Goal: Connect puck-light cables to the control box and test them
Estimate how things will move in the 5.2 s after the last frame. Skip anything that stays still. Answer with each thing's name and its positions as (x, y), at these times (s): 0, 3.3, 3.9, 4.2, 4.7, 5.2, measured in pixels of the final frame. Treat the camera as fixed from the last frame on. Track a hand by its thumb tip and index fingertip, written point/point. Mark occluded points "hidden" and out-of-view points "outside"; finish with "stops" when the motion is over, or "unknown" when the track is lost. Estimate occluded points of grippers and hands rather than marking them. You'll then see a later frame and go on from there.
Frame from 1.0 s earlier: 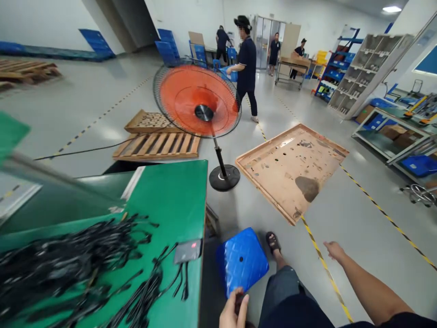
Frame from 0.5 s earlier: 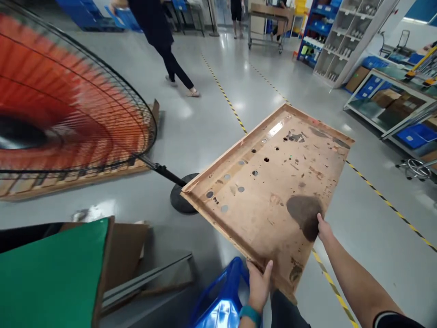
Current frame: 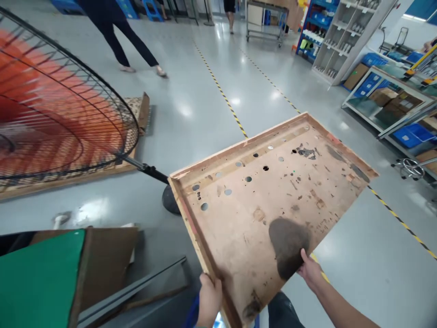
shallow wooden tray: (266, 205) hidden hidden hidden outside outside

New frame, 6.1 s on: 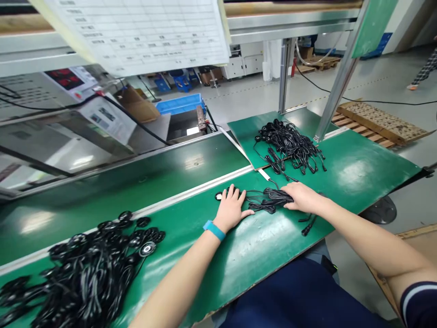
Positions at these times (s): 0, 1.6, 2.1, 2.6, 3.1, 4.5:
white-faced puck light with black cable: (219, 196) (196, 224) (199, 224) (192, 218) (191, 213) (181, 231)
silver-ringed puck light with black cable: (235, 201) (235, 201) (235, 201) (201, 250) stops
left hand: (254, 211)/(245, 192) (198, 222)/(197, 221) (191, 235)/(186, 228) (200, 254)/(194, 249) (200, 256)/(192, 250) (196, 226)/(192, 225)
right hand: (286, 206)/(281, 195) (264, 204)/(269, 208) (239, 207)/(236, 205) (195, 223)/(199, 219) (189, 216)/(196, 214) (183, 220)/(188, 222)

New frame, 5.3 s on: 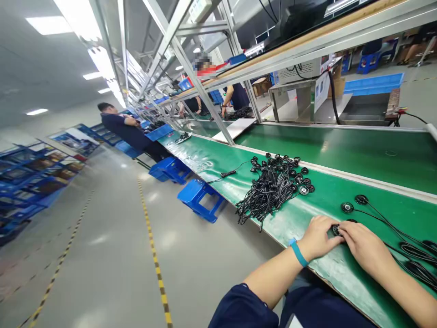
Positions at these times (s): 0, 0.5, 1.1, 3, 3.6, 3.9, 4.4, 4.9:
white-faced puck light with black cable: (336, 230) (336, 231) (327, 231) (331, 230) (335, 237) stops
black puck light with cable: (361, 200) (361, 200) (361, 200) (361, 200) (361, 200) (369, 202) (389, 208) (404, 211)
left hand: (348, 240)/(342, 226) (344, 238)/(342, 228) (335, 238)/(327, 224) (334, 239)/(331, 229) outside outside outside outside
right hand: (342, 232)/(337, 230) (339, 228)/(335, 227) (333, 232)/(332, 228) outside outside outside outside outside

